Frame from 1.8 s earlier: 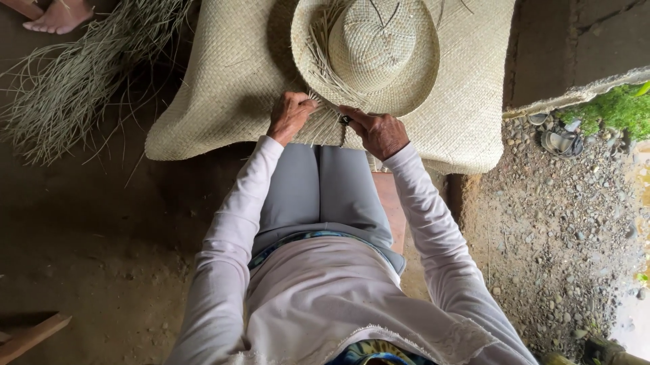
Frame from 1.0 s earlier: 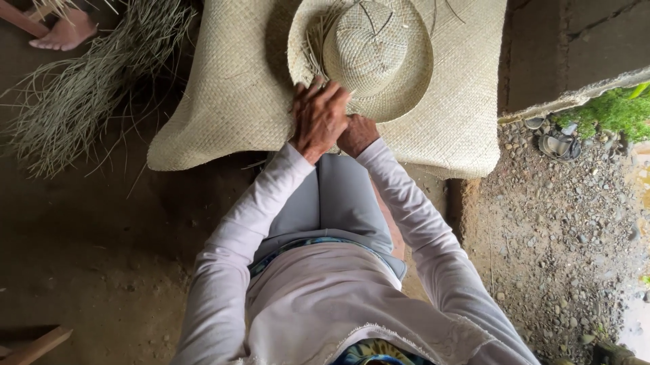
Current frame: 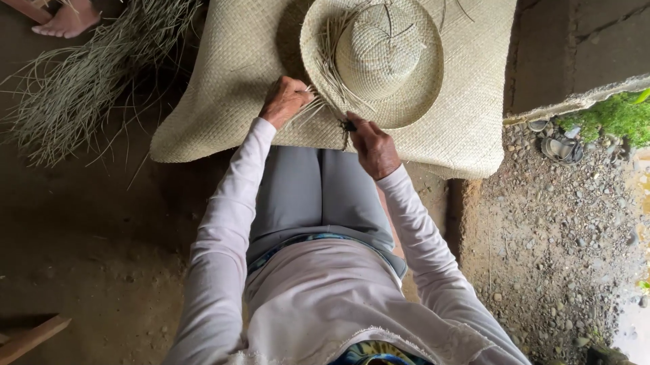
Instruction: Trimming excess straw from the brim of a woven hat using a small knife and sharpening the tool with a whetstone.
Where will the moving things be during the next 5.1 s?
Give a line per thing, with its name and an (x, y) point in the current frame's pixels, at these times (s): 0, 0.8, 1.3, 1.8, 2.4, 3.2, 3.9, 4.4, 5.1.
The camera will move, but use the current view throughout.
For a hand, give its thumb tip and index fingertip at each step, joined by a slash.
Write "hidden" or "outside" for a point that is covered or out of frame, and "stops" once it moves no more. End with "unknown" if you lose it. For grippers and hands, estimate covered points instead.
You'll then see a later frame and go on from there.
small knife with dark handle: (346, 123) (332, 114) (337, 120) (342, 126) (335, 121) (355, 120) (336, 118) (367, 103) (361, 127)
left hand: (312, 97)/(309, 96) (308, 97)/(310, 102) (384, 74)/(371, 46) (314, 103)/(309, 109) (305, 100)/(309, 104) (299, 66)/(299, 79) (313, 101)/(317, 103) (354, 36)/(347, 2) (317, 117)/(314, 118)
right hand: (349, 133)/(345, 115) (342, 124)/(332, 107) (337, 121)/(345, 128) (351, 136)/(342, 120) (345, 130)/(335, 114) (367, 132)/(358, 114) (344, 125)/(336, 112) (352, 125)/(372, 94) (361, 149)/(358, 143)

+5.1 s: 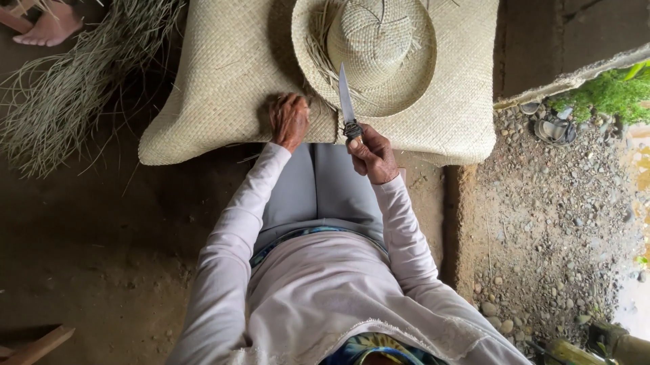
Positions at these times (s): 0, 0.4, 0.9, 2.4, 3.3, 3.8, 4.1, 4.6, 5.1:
woven straw hat: (365, 47) (365, 47) (365, 47) (365, 47) (374, 74) (390, 51) (381, 45) (372, 61) (372, 62)
small knife with dark handle: (349, 118) (354, 122) (370, 119) (359, 94) (379, 148) (445, 143) (442, 138) (397, 147) (396, 155)
left hand: (306, 110)/(303, 111) (280, 90)/(284, 96) (314, 50)/(302, 33) (298, 83)/(296, 79) (338, 108)/(334, 103) (362, 95)/(361, 77) (371, 95)/(357, 73) (333, 97)/(347, 92) (342, 111)/(341, 114)
right hand: (351, 139)/(347, 134) (357, 145)/(352, 132) (370, 143)/(368, 129) (349, 105)/(360, 97) (359, 159)/(367, 147) (413, 146)/(432, 132) (422, 149)/(433, 132) (421, 147)/(386, 135) (400, 146)/(394, 143)

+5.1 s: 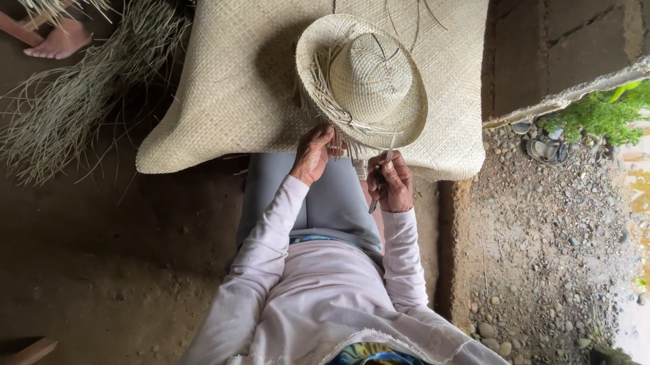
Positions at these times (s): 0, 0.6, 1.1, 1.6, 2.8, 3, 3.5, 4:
woven straw hat: (363, 82) (373, 82) (379, 85) (354, 88) stops
small knife with dark handle: (383, 170) (370, 160) (379, 157) (346, 216) (323, 163) (323, 162) (317, 161) (323, 166)
left hand: (333, 128)/(332, 131) (351, 134)/(348, 134) (364, 138)/(360, 141) (311, 151)/(300, 149) (299, 132)/(299, 130) (297, 132)/(298, 132) (275, 112)/(282, 119) (300, 131)/(298, 128)
right hand: (387, 162)/(382, 159) (371, 159)/(369, 130) (375, 166)/(377, 130) (351, 198)/(330, 212) (327, 176)/(322, 154) (327, 175)/(320, 155) (322, 174)/(318, 155) (330, 184)/(325, 165)

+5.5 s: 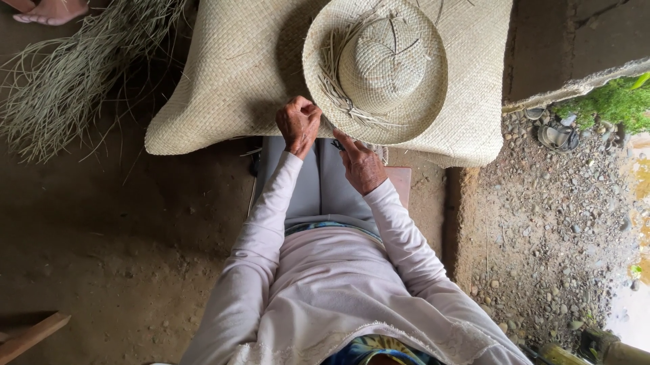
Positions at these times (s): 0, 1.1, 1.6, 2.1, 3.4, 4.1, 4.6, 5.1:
woven straw hat: (376, 68) (376, 68) (376, 68) (382, 62) (364, 30) (386, 35) (399, 35) (407, 32)
small knife with dark handle: (336, 140) (374, 140) (427, 130) (448, 121) (434, 74) (471, 96) (413, 127) (417, 114)
left hand: (313, 108)/(313, 109) (609, 326)/(607, 279) (433, 226)/(454, 167) (334, 75)/(309, 66) (331, 66)/(316, 59) (361, 94)/(356, 95) (387, 93)/(382, 97) (400, 92)/(394, 93)
right hand: (343, 152)/(334, 132) (428, 153)/(386, 126) (399, 128)/(419, 116) (424, 116)/(444, 111) (417, 77)/(429, 65) (473, 99)/(461, 94) (412, 129)/(419, 85) (415, 115)/(408, 86)

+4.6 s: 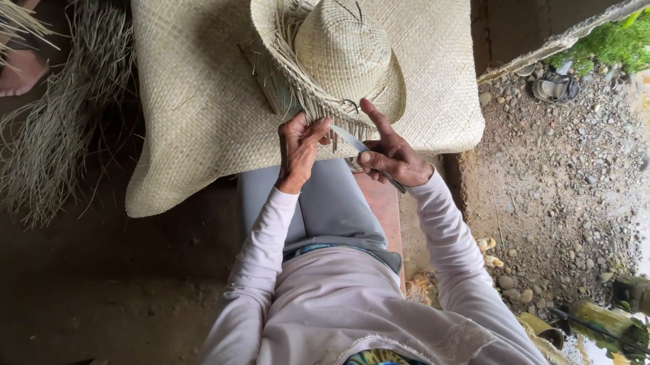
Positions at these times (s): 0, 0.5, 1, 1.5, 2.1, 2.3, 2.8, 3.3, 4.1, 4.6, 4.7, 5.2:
woven straw hat: (331, 56) (337, 52) (344, 56) (350, 56) (348, 57) (349, 56) (353, 54) (356, 58) (351, 56) (358, 50) stops
small knife with dark handle: (365, 152) (367, 136) (386, 147) (389, 145) (394, 142) (398, 142) (401, 145) (404, 147) (397, 144) (413, 143) stops
left hand: (333, 119)/(330, 123) (344, 116)/(341, 117) (352, 121)/(349, 120) (363, 126)/(360, 129) (371, 125)/(368, 134) (370, 126)/(366, 135) (369, 126)/(366, 134) (379, 128)/(376, 138) (384, 126)/(376, 152) (351, 136)/(347, 142) (340, 121)/(340, 123) (379, 104)/(371, 120)
right hand: (363, 156)/(362, 106) (365, 139)/(353, 108) (378, 137)/(367, 106) (384, 140)/(372, 111) (395, 139)/(378, 110) (395, 140)/(379, 109) (396, 138)/(382, 114) (400, 139)/(386, 117) (391, 137)/(382, 116) (406, 130)/(396, 108) stops

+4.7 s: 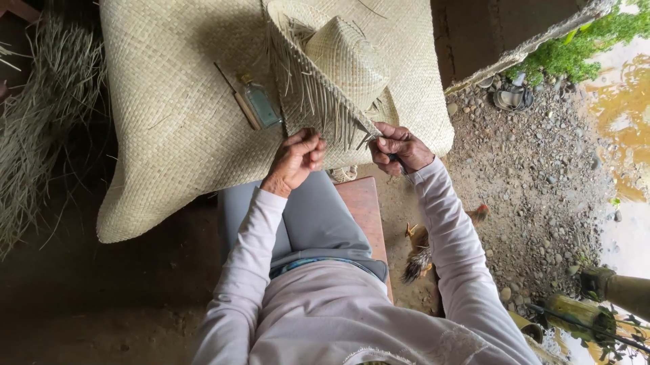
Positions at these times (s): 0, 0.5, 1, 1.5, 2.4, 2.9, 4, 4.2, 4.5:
small knife with dark handle: (389, 154) (386, 150) (389, 147) (389, 146) (393, 147) (391, 147) (391, 139) stops
left hand: (319, 133)/(320, 136) (357, 116)/(350, 132) (362, 124)/(362, 139) (363, 126)/(362, 138) (370, 122)/(371, 132) (370, 123)/(372, 134) (370, 124)/(362, 142) (375, 115)/(372, 134) (368, 120)/(369, 134)
right hand: (381, 141)/(370, 120) (380, 139)/(370, 120) (382, 137)/(372, 115) (383, 136)/(372, 119) (389, 138)/(378, 111) (388, 138)/(377, 116) (392, 138)/(375, 111) stops

